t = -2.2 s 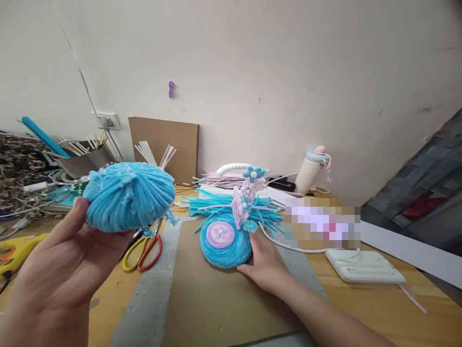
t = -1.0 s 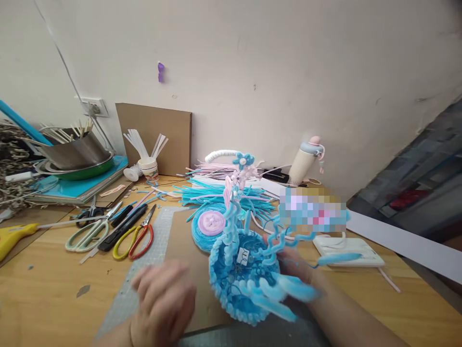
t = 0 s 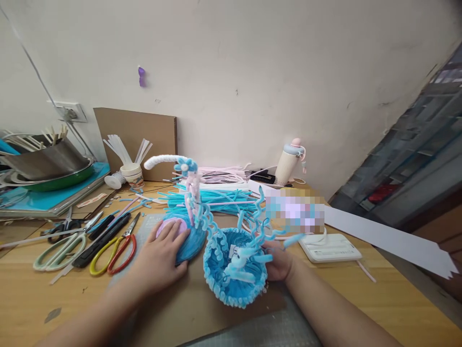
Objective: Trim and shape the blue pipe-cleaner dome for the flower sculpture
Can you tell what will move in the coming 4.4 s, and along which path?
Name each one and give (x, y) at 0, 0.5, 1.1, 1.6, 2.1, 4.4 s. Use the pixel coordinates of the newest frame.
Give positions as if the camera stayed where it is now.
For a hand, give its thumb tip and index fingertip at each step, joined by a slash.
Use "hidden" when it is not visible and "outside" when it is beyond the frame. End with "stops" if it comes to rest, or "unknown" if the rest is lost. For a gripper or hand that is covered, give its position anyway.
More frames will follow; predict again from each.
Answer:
blue pipe-cleaner dome with wavy strands: (235, 266) (224, 264) (222, 256) (220, 246) (208, 253) (202, 254)
flower sculpture stand with round blue base: (179, 235) (165, 228) stops
left hand: (183, 258)/(189, 232) (171, 244)/(176, 224) (178, 246)/(179, 235) (191, 240)/(200, 237) (189, 253)/(195, 237) (189, 243)/(191, 246)
right hand: (246, 235)/(235, 249) (238, 240)/(227, 251) (238, 236)/(220, 241) (240, 236)/(220, 240) (236, 239)/(229, 241) (218, 264)/(213, 273)

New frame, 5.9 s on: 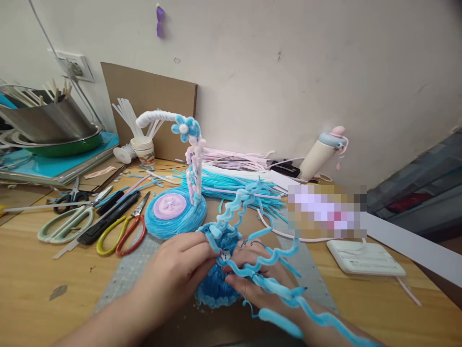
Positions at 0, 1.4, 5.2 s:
blue pipe-cleaner dome with wavy strands: (219, 265) (218, 259) (228, 255)
left hand: (215, 254)/(218, 259) (199, 238)/(197, 251) (215, 257)/(223, 257)
right hand: (227, 275)/(228, 275) (235, 259)/(234, 255) (245, 262)/(244, 234)

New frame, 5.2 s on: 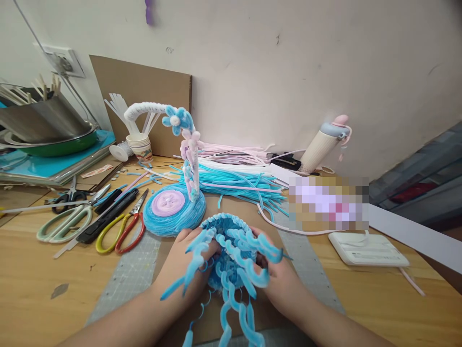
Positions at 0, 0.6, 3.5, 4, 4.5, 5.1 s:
red and yellow scissors: (124, 228) (124, 228) hidden (325, 314) (328, 316) (306, 309)
left hand: (214, 253)/(222, 253) (212, 249)/(219, 250) (212, 256)/(212, 252) (215, 258)/(216, 251) (219, 261)/(217, 251) (217, 259)/(215, 257)

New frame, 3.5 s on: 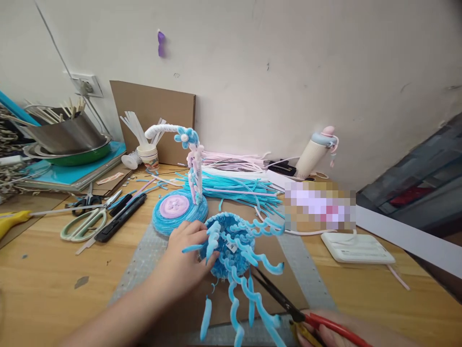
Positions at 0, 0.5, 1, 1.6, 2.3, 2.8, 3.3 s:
red and yellow scissors: hidden (299, 283) (300, 285) (285, 285) (263, 283) (261, 288) (265, 291)
left hand: (214, 249)/(214, 246) (217, 253)/(217, 247) (221, 255)/(219, 247) (218, 253)/(217, 252) (214, 257)/(214, 257) stops

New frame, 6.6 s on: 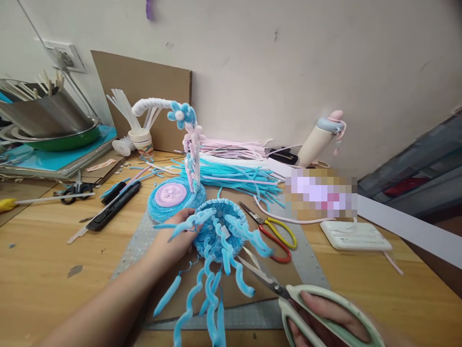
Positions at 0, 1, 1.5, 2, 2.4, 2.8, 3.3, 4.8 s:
blue pipe-cleaner dome with wavy strands: (218, 229) (223, 232) (225, 228) (225, 229) (223, 230) (225, 230) (226, 228) (224, 217)
pale green scissors: (303, 307) (289, 311) (274, 304) (273, 302) (277, 303) (275, 307) (275, 303) (282, 275)
left hand: (204, 223)/(202, 222) (214, 259)/(214, 264) (231, 259)/(220, 259) (220, 256)/(216, 264) (212, 261)/(212, 270) (223, 256)/(219, 265) (222, 249)/(225, 252) (206, 241)/(221, 238)
right hand: (294, 287)/(295, 334) (276, 292)/(278, 332) (263, 272)/(258, 314) (259, 270)/(256, 310) (261, 273)/(260, 309) (258, 279)/(256, 313) (261, 272)/(258, 307) (280, 275)/(280, 270)

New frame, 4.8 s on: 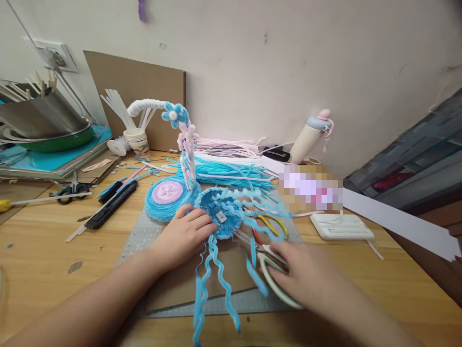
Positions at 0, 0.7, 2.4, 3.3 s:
blue pipe-cleaner dome with wavy strands: (219, 212) (215, 213) (213, 221) (211, 222)
pale green scissors: (273, 263) (277, 257) (261, 264) (256, 260)
left hand: (202, 235)/(216, 232) (206, 234)/(215, 234) (214, 249)/(219, 246) (216, 248)/(221, 246)
right hand: (271, 263)/(271, 259) (278, 256)/(284, 260) (260, 262)/(261, 266) (257, 262)/(265, 262)

